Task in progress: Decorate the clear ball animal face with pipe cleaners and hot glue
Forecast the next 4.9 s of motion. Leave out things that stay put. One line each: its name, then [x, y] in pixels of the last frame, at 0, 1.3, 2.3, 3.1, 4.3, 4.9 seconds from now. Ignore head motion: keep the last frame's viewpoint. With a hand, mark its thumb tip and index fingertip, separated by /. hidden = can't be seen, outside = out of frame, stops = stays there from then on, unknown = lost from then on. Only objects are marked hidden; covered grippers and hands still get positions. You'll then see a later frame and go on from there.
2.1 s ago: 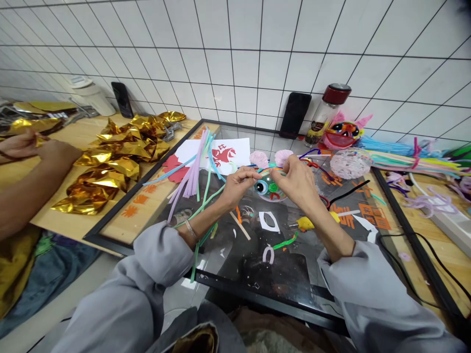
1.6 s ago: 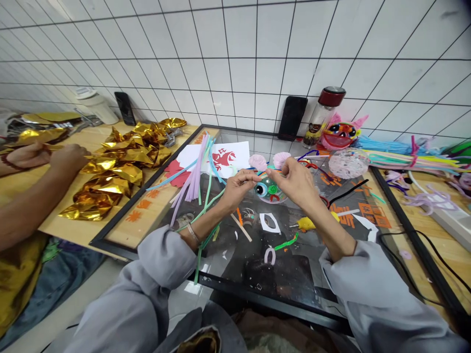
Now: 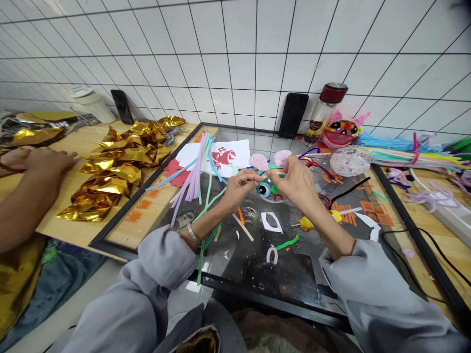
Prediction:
left hand: [261, 181]/[263, 182] [265, 176]/[255, 185] [267, 175]/[262, 169] [264, 175]/[261, 169] [261, 180]/[258, 173] [261, 179]/[260, 174]
right hand: [270, 172]/[280, 170] [275, 170]/[281, 171] [278, 170]/[288, 174] [269, 168]/[287, 173] [271, 179]/[286, 177] [272, 179]/[286, 178]

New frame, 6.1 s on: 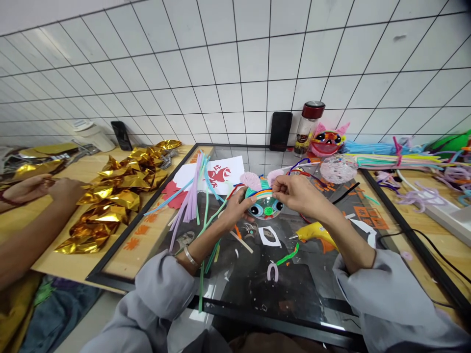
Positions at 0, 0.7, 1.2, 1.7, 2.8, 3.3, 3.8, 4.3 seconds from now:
right hand: [277, 196]/[276, 197] [273, 196]/[277, 197] [263, 197]/[278, 197] [261, 197]/[279, 196] [265, 195]/[281, 193] stops

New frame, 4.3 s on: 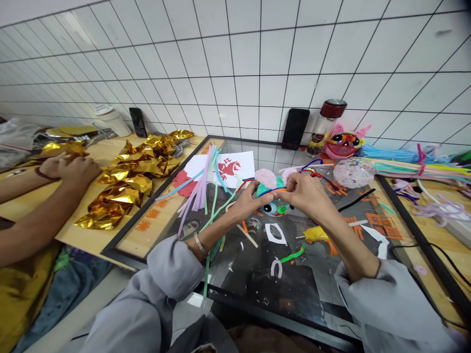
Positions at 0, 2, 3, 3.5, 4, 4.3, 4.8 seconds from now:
clear ball animal face with pink ears: [274, 198] [268, 197] [264, 196] [264, 195] [266, 197] [270, 202] [272, 207]
orange and blue pipe cleaner bunch: [269, 192] [272, 183] [269, 178] [268, 177] [269, 180] [270, 188] [272, 193]
yellow hot glue gun: [317, 234] [317, 234] [317, 234] [332, 234] [332, 212] [331, 196] [325, 199]
left hand: [275, 195]/[268, 184] [266, 188]/[269, 193] [255, 188]/[261, 187] [255, 186]/[261, 186] [258, 190]/[264, 192] [262, 195]/[270, 197] [264, 199]/[272, 202]
right hand: [276, 192]/[290, 194] [290, 181]/[293, 189] [339, 218]/[350, 225] [336, 245]/[344, 239] unknown

